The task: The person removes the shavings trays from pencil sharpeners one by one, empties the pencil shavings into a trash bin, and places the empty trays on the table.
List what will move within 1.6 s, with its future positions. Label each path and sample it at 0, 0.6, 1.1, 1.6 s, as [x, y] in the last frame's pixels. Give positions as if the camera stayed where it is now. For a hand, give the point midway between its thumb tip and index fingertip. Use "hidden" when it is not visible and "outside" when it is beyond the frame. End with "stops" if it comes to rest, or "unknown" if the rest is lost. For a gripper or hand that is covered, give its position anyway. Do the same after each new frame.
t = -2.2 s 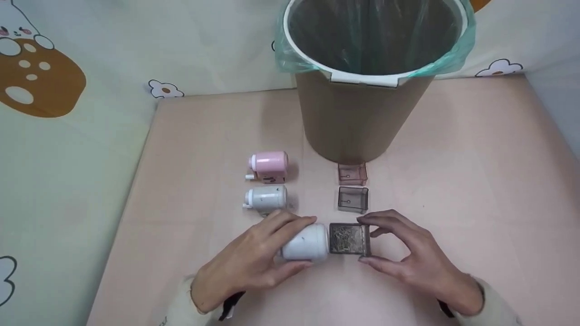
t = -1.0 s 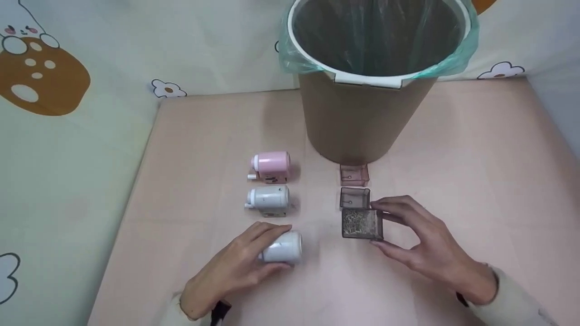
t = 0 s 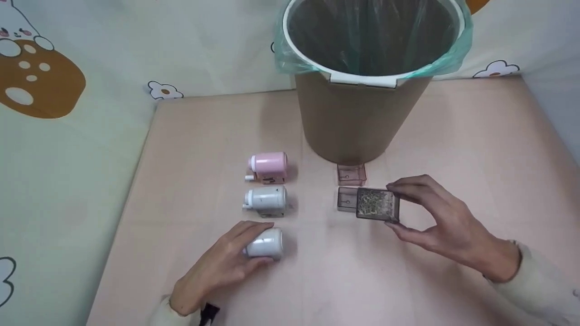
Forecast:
clear gray shavings tray: [378, 205] [392, 178] [407, 150] [415, 124]
right hand: [388, 208] [404, 180] [422, 154] [427, 131]

